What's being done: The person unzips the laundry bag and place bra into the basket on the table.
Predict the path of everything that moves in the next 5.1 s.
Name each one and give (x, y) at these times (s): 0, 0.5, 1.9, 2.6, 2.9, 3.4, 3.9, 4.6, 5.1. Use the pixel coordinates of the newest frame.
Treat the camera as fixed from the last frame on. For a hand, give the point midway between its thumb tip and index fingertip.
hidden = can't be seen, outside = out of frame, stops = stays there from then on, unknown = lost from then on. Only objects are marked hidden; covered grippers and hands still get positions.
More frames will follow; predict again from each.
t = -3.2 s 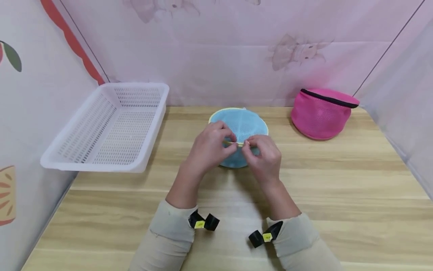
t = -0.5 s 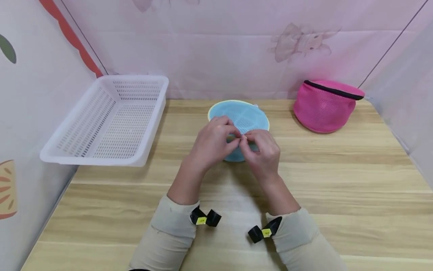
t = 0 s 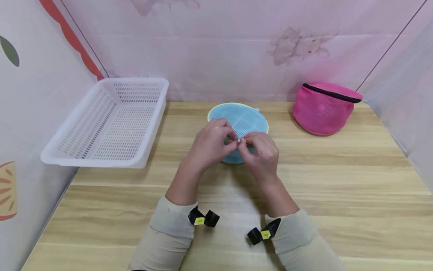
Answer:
left hand: (232, 143) (226, 140) (235, 143) (225, 142) (224, 141) (226, 142) (232, 142) (230, 143) (225, 140)

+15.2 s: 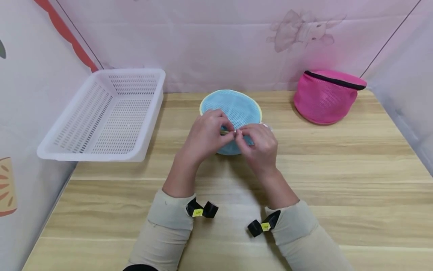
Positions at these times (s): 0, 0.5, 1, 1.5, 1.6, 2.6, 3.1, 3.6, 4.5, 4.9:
left hand: (230, 134) (223, 130) (224, 130) (234, 133) (234, 132) (226, 133) (220, 131) (227, 132) (227, 127) (226, 128)
right hand: (237, 131) (239, 128) (240, 128) (238, 129) (238, 128) (240, 127) (243, 125) (240, 127) (245, 126) (250, 124)

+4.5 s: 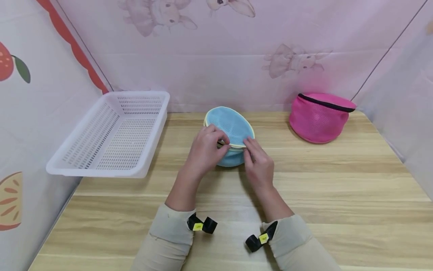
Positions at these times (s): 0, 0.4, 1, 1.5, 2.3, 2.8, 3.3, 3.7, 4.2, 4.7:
left hand: (225, 145) (224, 146) (221, 146) (222, 147) (221, 147) (222, 138) (227, 138) (228, 141) (232, 140) (235, 143)
right hand: (242, 144) (247, 143) (252, 143) (257, 143) (245, 144) stops

